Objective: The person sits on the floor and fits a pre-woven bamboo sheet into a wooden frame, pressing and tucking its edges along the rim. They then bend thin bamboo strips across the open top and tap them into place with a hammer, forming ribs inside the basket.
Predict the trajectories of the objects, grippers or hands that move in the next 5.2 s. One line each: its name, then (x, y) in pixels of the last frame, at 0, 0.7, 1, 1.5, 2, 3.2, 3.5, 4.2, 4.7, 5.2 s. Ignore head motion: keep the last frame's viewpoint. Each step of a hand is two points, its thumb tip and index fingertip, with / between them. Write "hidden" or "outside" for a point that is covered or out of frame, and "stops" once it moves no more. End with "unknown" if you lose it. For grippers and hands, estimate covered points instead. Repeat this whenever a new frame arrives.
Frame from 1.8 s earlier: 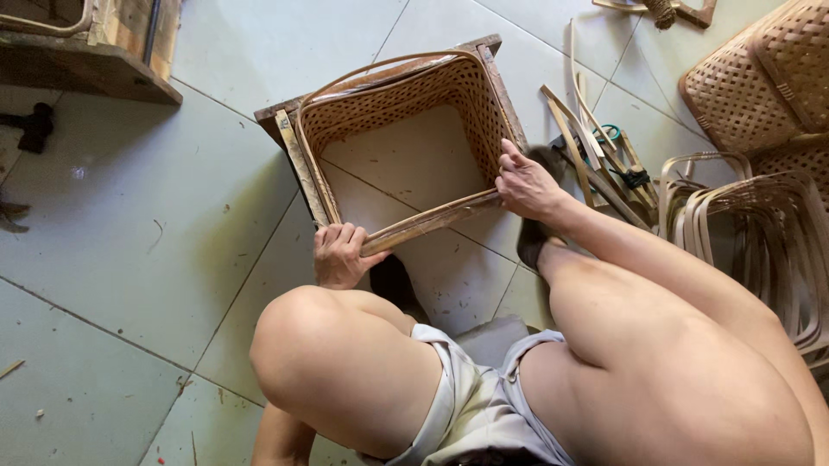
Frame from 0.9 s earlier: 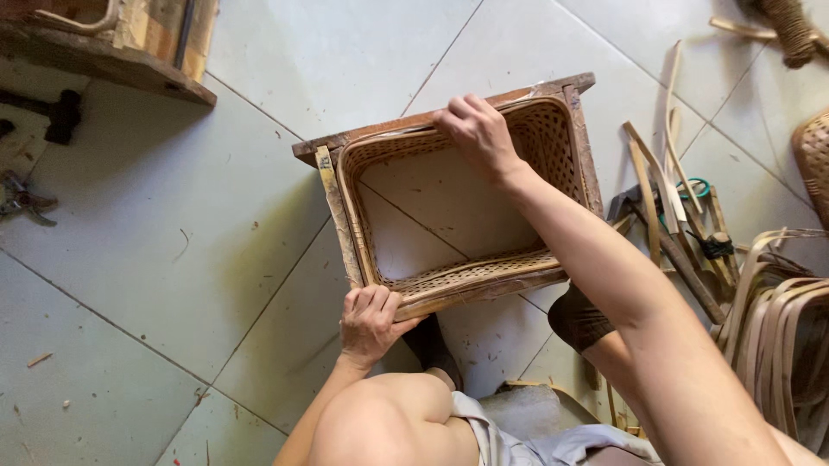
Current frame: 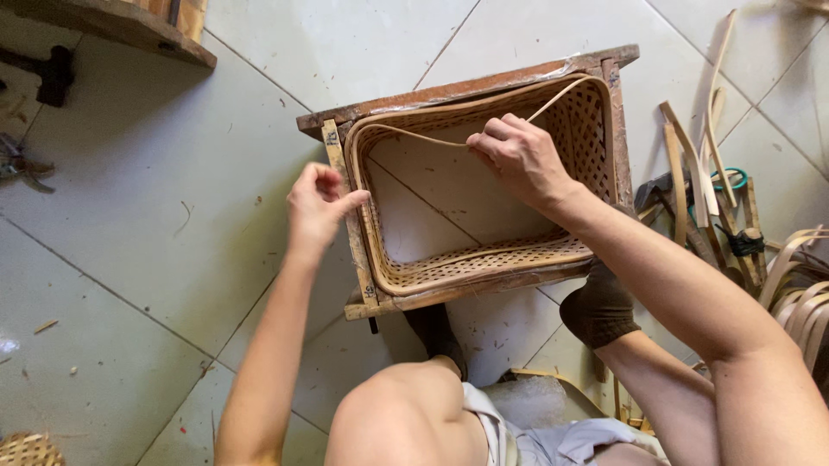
wooden frame holding a woven bamboo basket: (479, 188) (479, 188) (479, 188) (479, 188) (479, 188) (479, 188) (479, 188) (479, 188) (488, 168) (494, 164)
thin bamboo rim hoop: (479, 192) (482, 185) (483, 183) (483, 183) (464, 184) (459, 180) (458, 182) (466, 187) (474, 194) (473, 194)
left hand: (366, 187)/(339, 173) (474, 147)/(489, 123) (478, 153)/(492, 129) (471, 144)/(488, 122) (469, 140)/(483, 124) (482, 115)/(486, 121) (488, 130)/(481, 132) (485, 137)/(482, 87) (503, 136)/(462, 86) (500, 139)/(458, 93)
right hand: (472, 147)/(474, 145) (360, 219)/(371, 194) (361, 213)/(365, 200) (359, 212)/(362, 198) (592, 155)/(622, 138) (610, 157)/(613, 153) (617, 158)/(636, 172) (571, 286)/(574, 261) (457, 302)/(466, 284) (451, 299)/(461, 284)

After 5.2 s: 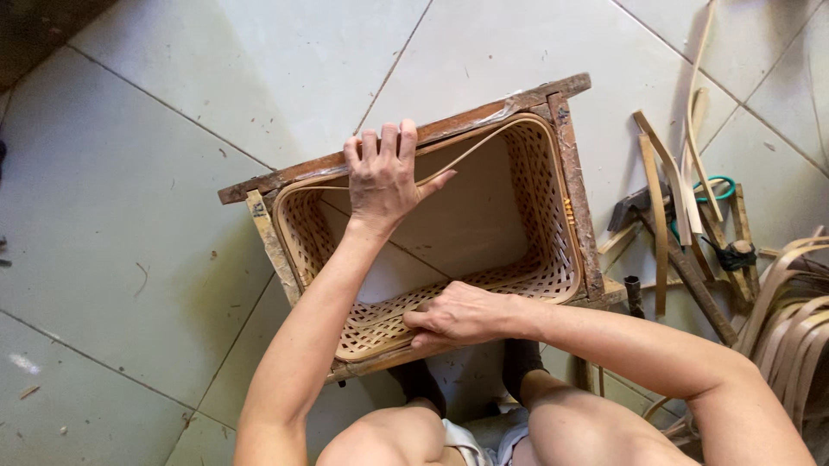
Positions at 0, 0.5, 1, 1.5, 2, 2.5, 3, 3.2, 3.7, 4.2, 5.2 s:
wooden frame holding a woven bamboo basket: (425, 230) (425, 233) (424, 233) (417, 239) (357, 205) (345, 173) (410, 240) (418, 267) (399, 285) stops
thin bamboo rim hoop: (427, 236) (426, 235) (424, 235) (415, 234) (351, 202) (339, 168) (408, 239) (416, 266) (401, 282) stops
long pale bamboo strip: (690, 106) (690, 106) (690, 106) (690, 106) (690, 106) (690, 113) outside (634, 121) (444, 257) (444, 240) (449, 233)
left hand: (455, 170)/(403, 125) (453, 164)/(401, 132) (452, 162)/(403, 137) (470, 353)/(469, 274) (354, 327)/(394, 278) (445, 298)/(425, 273) (485, 360)/(472, 337) (523, 317)/(501, 269) (547, 301)/(544, 288) (538, 286)/(535, 277) (502, 232)/(497, 220)
right hand: (414, 346)/(426, 326) (410, 336)/(422, 316) (412, 338)/(423, 319) (677, 203)/(655, 208) (699, 234)/(725, 222) (694, 199)/(701, 195) outside (591, 158)/(571, 131) (386, 230)/(394, 203) (376, 168)/(393, 152) (377, 193)/(362, 158)

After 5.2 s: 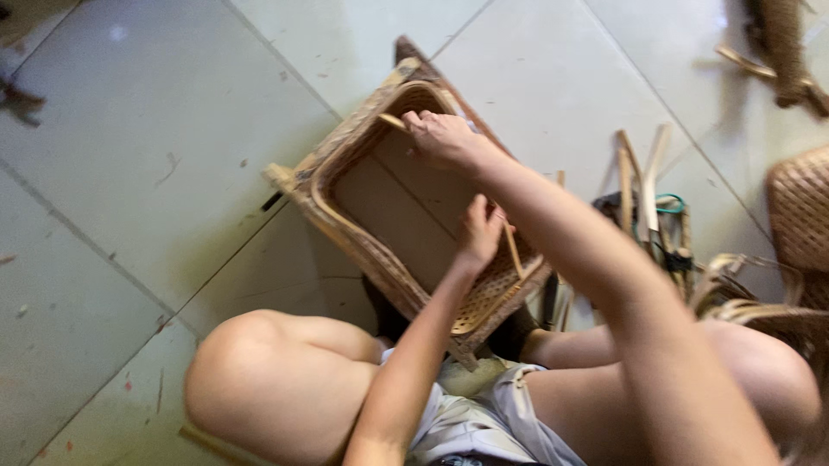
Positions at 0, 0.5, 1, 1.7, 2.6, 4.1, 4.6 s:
wooden frame holding a woven bamboo basket: (425, 210) (420, 222) (393, 225) (428, 203) (428, 203) (428, 203) (434, 190)
thin bamboo rim hoop: (426, 210) (421, 219) (397, 223) (431, 202) stops
long tan bamboo strip: (626, 197) (626, 197) (621, 232) (722, 268) (442, 200) (435, 209) (442, 180)
left hand: (504, 203)/(501, 195) (486, 306)/(485, 285) (448, 326)/(448, 306) (479, 270)/(480, 251) (503, 282)/(501, 273) (473, 245)/(469, 250) (407, 232)/(402, 205)
right hand: (411, 147)/(405, 117) (656, 211)/(656, 205) (588, 288)/(604, 284) (706, 241)/(713, 247) (400, 150)/(412, 142) (377, 185)/(378, 163) (447, 335)/(443, 308)

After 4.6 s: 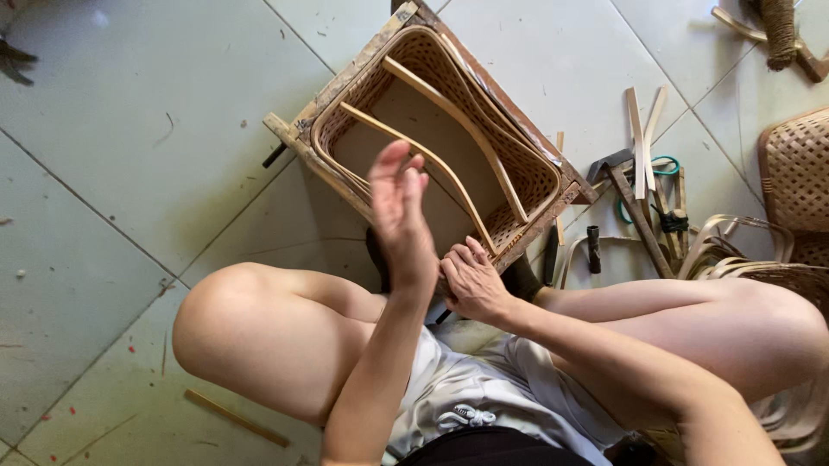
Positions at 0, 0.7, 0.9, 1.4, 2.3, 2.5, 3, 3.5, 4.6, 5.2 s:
wooden frame holding a woven bamboo basket: (434, 149) (450, 64) (439, 80) (414, 135) (424, 137) stops
thin bamboo rim hoop: (435, 146) (452, 59) (442, 75) (430, 127) (443, 125) stops
hammer with wooden handle: (631, 205) (631, 205) (631, 205) (623, 216) (597, 202) (606, 209) (643, 173) (610, 179) (682, 39) (688, 196)
left hand: (410, 173)/(405, 146) (407, 172)/(403, 117) (427, 184)/(445, 136) (430, 242)/(440, 199) (451, 239)/(459, 201) (453, 238)/(460, 200) (455, 237)/(459, 201) (456, 239)/(460, 201) (449, 241)/(456, 202) (455, 245)/(462, 203)
right hand: (447, 296)/(444, 269) (553, 156)/(553, 115) (625, 157)/(627, 143) (597, 217)/(615, 193) (568, 246)/(582, 221) (569, 247)/(586, 219) (572, 297)/(550, 291) (571, 242)/(584, 215) (566, 138)/(582, 112) (610, 255)/(633, 245)

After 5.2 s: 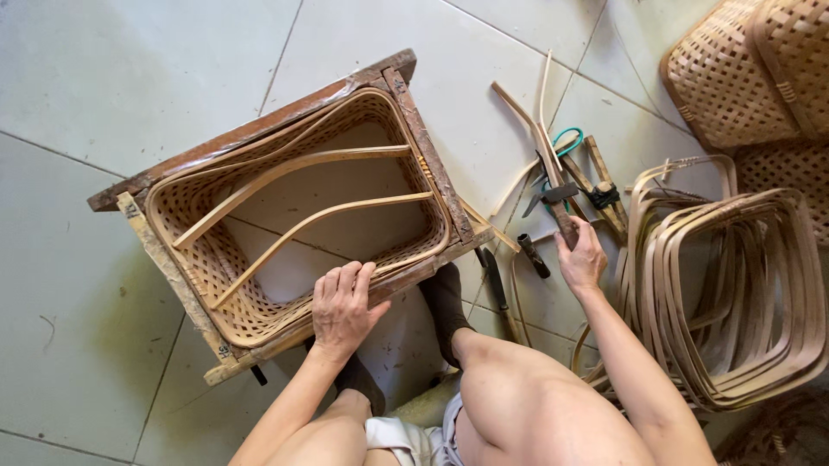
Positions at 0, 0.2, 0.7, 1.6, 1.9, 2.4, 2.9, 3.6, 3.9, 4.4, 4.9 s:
short narrow bamboo strip: (490, 225) (490, 225) (473, 231) (486, 207) (499, 141) (431, 19) (333, 211) (373, 196) (373, 179) (377, 183) (368, 185)
short brownish bamboo strip: (526, 119) (526, 119) (526, 119) (526, 119) (526, 119) (526, 119) (526, 119) (526, 119) (526, 119) (526, 119) (509, 85)
hammer with wooden handle: (561, 214) (556, 211) (500, 214) stops
left hand: (384, 304)/(370, 265) (385, 303)/(373, 263) (392, 298)/(376, 260) (395, 293)/(379, 258) (394, 293)/(382, 260) (395, 292)/(384, 260) (397, 289)/(382, 267) (402, 291)/(374, 273) (321, 146)/(295, 118) (308, 131)/(297, 122) (336, 245)/(328, 233)
right hand: (553, 233)/(571, 215) (539, 227)/(551, 208) (494, 237)/(507, 230) (524, 213)/(529, 207) (573, 177)/(577, 161) (624, 62)/(616, 56) (407, 68)/(398, 73) (361, 106)/(363, 122) (345, 114)/(356, 121) (347, 124)/(357, 129) (486, 48)/(482, 40)

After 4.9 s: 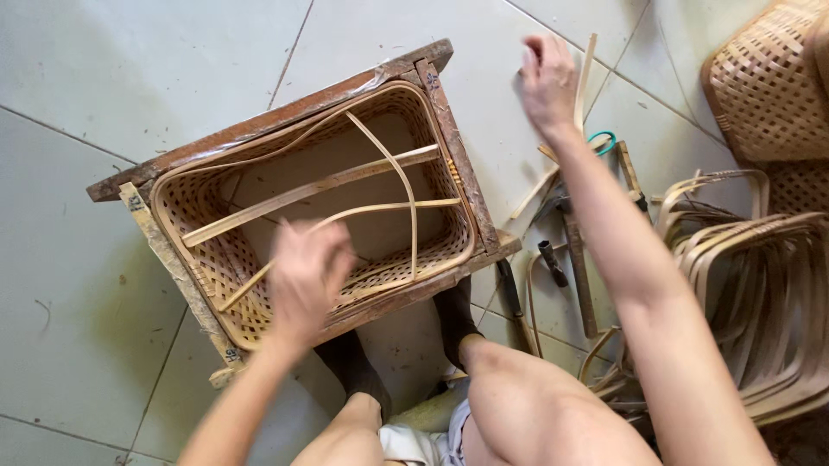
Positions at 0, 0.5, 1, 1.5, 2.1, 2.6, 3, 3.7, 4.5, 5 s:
short brownish bamboo strip: (544, 84) (515, 32) (378, 204) (384, 193) (376, 191) (366, 192) stops
short pale bamboo strip: (583, 84) (583, 84) (583, 84) (583, 84) (583, 84) (583, 84) (583, 84) (583, 84) (583, 84) (586, 109)
left hand: (350, 245)/(343, 233) (380, 314)/(367, 282) (384, 305)/(366, 284) (340, 181)/(316, 162) (309, 122)/(298, 116) (269, 149)/(260, 130) (268, 146)/(260, 133) (353, 323)/(328, 287) (338, 332)/(323, 306) (368, 325)/(348, 300)
right hand: (522, 41)/(519, 32) (512, 23)/(513, 30) (354, 98)/(352, 104) (350, 113)/(358, 117) (343, 136)/(345, 126) (295, 121)/(263, 83) (294, 132)/(269, 90) (376, 323)/(345, 286) (407, 257)/(374, 247) (592, 124)/(610, 126)

